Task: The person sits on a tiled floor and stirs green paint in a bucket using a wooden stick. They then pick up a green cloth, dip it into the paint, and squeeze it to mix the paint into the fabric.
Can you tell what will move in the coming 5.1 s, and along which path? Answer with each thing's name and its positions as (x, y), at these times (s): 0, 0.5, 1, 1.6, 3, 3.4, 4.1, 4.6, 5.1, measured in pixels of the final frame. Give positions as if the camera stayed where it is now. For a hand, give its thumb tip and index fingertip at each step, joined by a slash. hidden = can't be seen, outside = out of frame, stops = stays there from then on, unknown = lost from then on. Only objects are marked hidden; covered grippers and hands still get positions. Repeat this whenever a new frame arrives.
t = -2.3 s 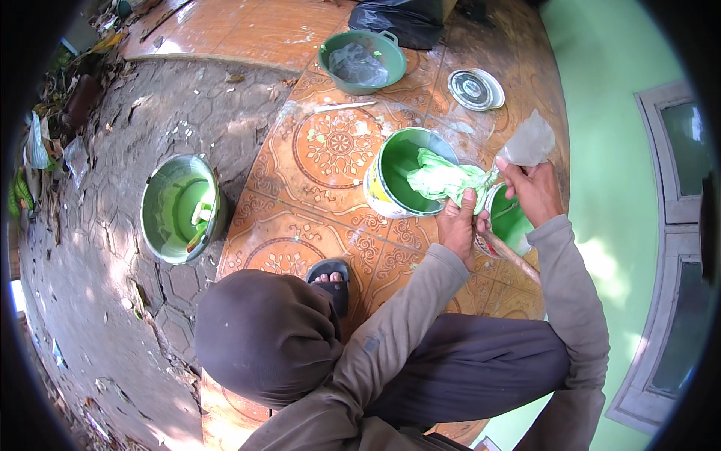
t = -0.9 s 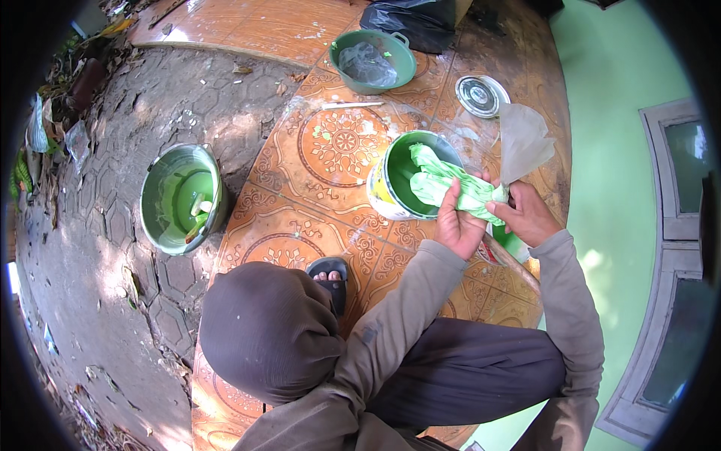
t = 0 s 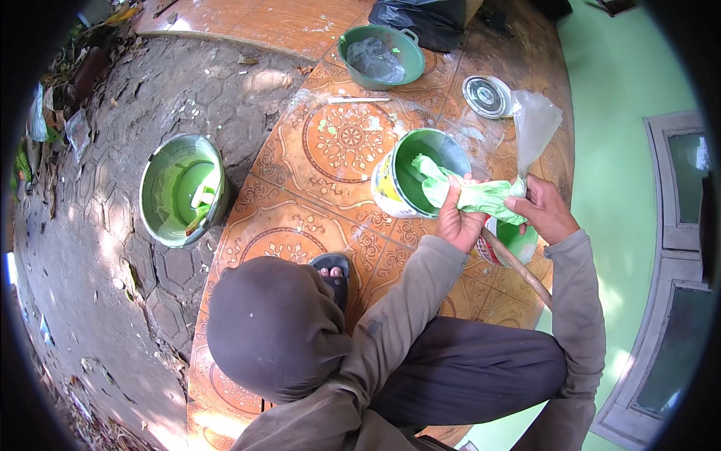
knotted plastic bag coated with green paint: (480, 195) (480, 202) (485, 200) (496, 189) (502, 186) (507, 176) (504, 180) (503, 178) (499, 186)
left hand: (449, 178)/(468, 174) (449, 178)/(463, 185) (446, 176)/(458, 183) (446, 175)/(461, 172) (452, 181)/(465, 180) (447, 184)/(467, 167) (448, 180)/(467, 174) (433, 181)/(460, 164) (452, 180)/(471, 174)
right hand: (507, 200)/(517, 202) (506, 203)/(509, 202) (519, 196)/(517, 194) (534, 183)/(528, 179) (544, 167)/(534, 168) (558, 160)/(548, 159) (550, 158)/(538, 159) (554, 159)/(542, 158) (542, 172)/(534, 175)

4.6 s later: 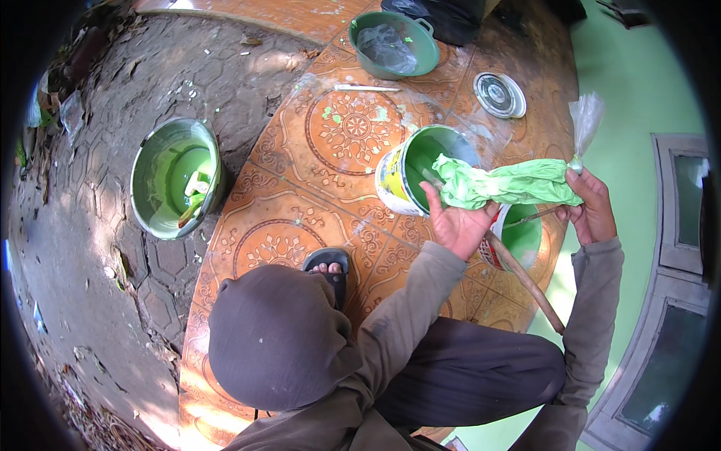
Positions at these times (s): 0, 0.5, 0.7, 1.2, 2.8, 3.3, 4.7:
knotted plastic bag coated with green paint: (516, 184) (509, 191) (508, 197) (508, 203) (516, 204) (514, 196) (511, 198)
long thick wooden stick: (510, 260) (510, 260) (510, 260) (510, 260) (531, 177) hidden (555, 244)
left hand: (441, 181)/(470, 164) (460, 180)/(480, 175) (459, 183)/(477, 180) (462, 189)/(468, 183) (455, 170)/(464, 177) (446, 164)/(455, 171) (452, 177)/(464, 181)
right hand: (570, 170)/(557, 168) (557, 183)/(547, 184) (555, 188)/(546, 187) (558, 198)/(550, 195) (597, 214)/(595, 200) unknown

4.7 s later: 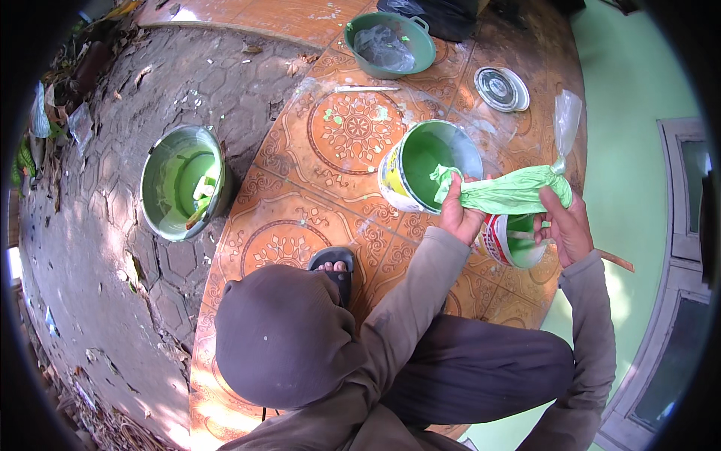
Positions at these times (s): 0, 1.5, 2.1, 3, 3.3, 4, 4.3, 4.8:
knotted plastic bag coated with green paint: (511, 191) (516, 173) (515, 176) (517, 173) (519, 183) (511, 189) (508, 192) (512, 179)
left hand: (453, 173)/(464, 176) (470, 177)/(474, 172) (464, 176)/(471, 176) (448, 167)/(472, 158) (460, 168)/(477, 170) (453, 168)/(467, 181) (452, 171)/(467, 189) (451, 170)/(471, 169)
right hand: (546, 194)/(537, 187) (555, 154)/(549, 153) (546, 159)/(540, 157) (559, 166)/(552, 160) (555, 172)/(548, 170) (541, 177)/(534, 170) (535, 178)/(529, 169) (545, 166)/(539, 160)

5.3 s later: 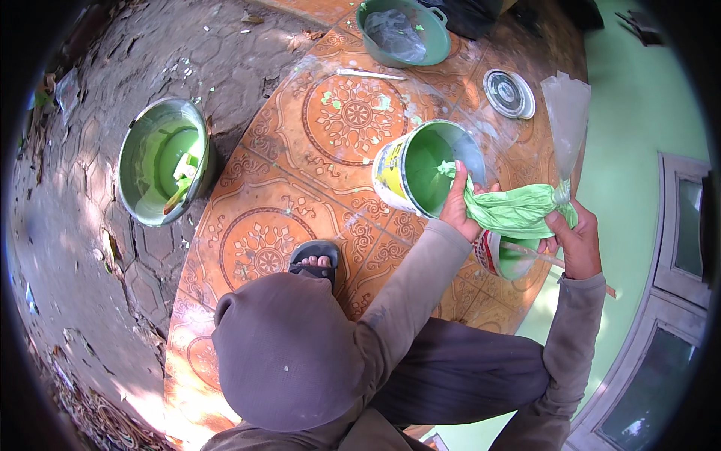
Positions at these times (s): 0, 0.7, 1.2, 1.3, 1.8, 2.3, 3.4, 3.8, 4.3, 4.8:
knotted plastic bag coated with green paint: (514, 210) (512, 207) (514, 205) (514, 205) (520, 196) (510, 215) (462, 242) (460, 243) (452, 242) (455, 248)
left hand: (457, 162)/(471, 176) (452, 171)/(462, 178) (452, 173)/(464, 182) (451, 172)/(465, 181) (468, 168)/(481, 168) (474, 190)/(484, 190) (454, 243)/(461, 242) (456, 246)/(458, 249) (454, 268)/(451, 276) (429, 236)/(432, 245)
right hand: (550, 210)/(541, 203) (549, 209)/(541, 200) (553, 207)/(546, 195) (554, 207)/(548, 194) (561, 204)/(558, 183) (542, 230)/(535, 215) (467, 269)/(463, 273) (473, 270)/(460, 271) (458, 282)/(452, 284) (456, 294)/(450, 284)

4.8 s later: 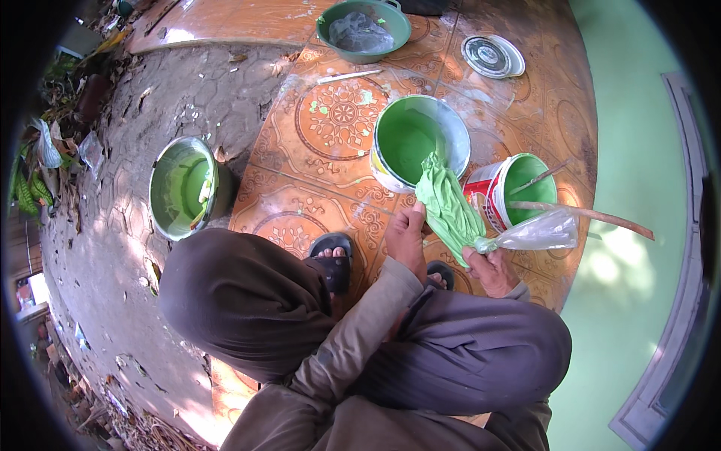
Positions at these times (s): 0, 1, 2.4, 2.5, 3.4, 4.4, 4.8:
left hand: (419, 204)/(426, 213) (423, 188)/(434, 186) (445, 189)/(445, 182) (444, 186)/(444, 180) (426, 153)/(427, 152) (417, 141)/(416, 141) (411, 137)/(412, 138)
right hand: (465, 261)/(457, 252) (465, 278)/(464, 270) (450, 270)/(465, 257) (454, 273)/(465, 257) (466, 275)/(462, 266) (472, 268)/(470, 273) (470, 261)/(469, 270)

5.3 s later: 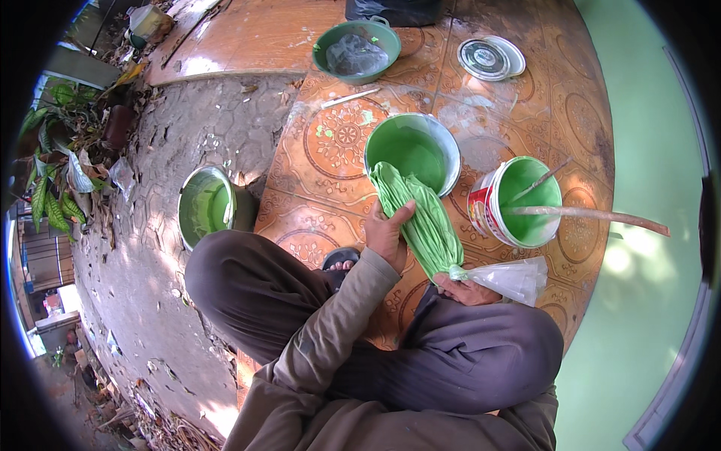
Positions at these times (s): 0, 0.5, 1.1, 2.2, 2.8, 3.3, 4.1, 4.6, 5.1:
knotted plastic bag coated with green paint: (428, 229) (421, 229) (412, 230) (419, 164) (405, 175) (405, 185) (402, 196) (402, 198) (401, 204)
left hand: (414, 206)/(404, 191) (428, 240)/(419, 223) (415, 249)/(399, 229) (428, 168)/(431, 180) (420, 193)/(422, 192) (414, 209)/(425, 215) (411, 227)/(420, 229) (411, 235)/(419, 238) (409, 236)/(417, 240)
right hand: (434, 283)/(438, 285) (444, 271)/(436, 272) (420, 243)/(410, 250) (433, 167)/(419, 185) (422, 169)/(407, 180) (422, 170)/(405, 175) (418, 170)/(405, 176) (420, 163)/(408, 168) (421, 166)/(407, 171)

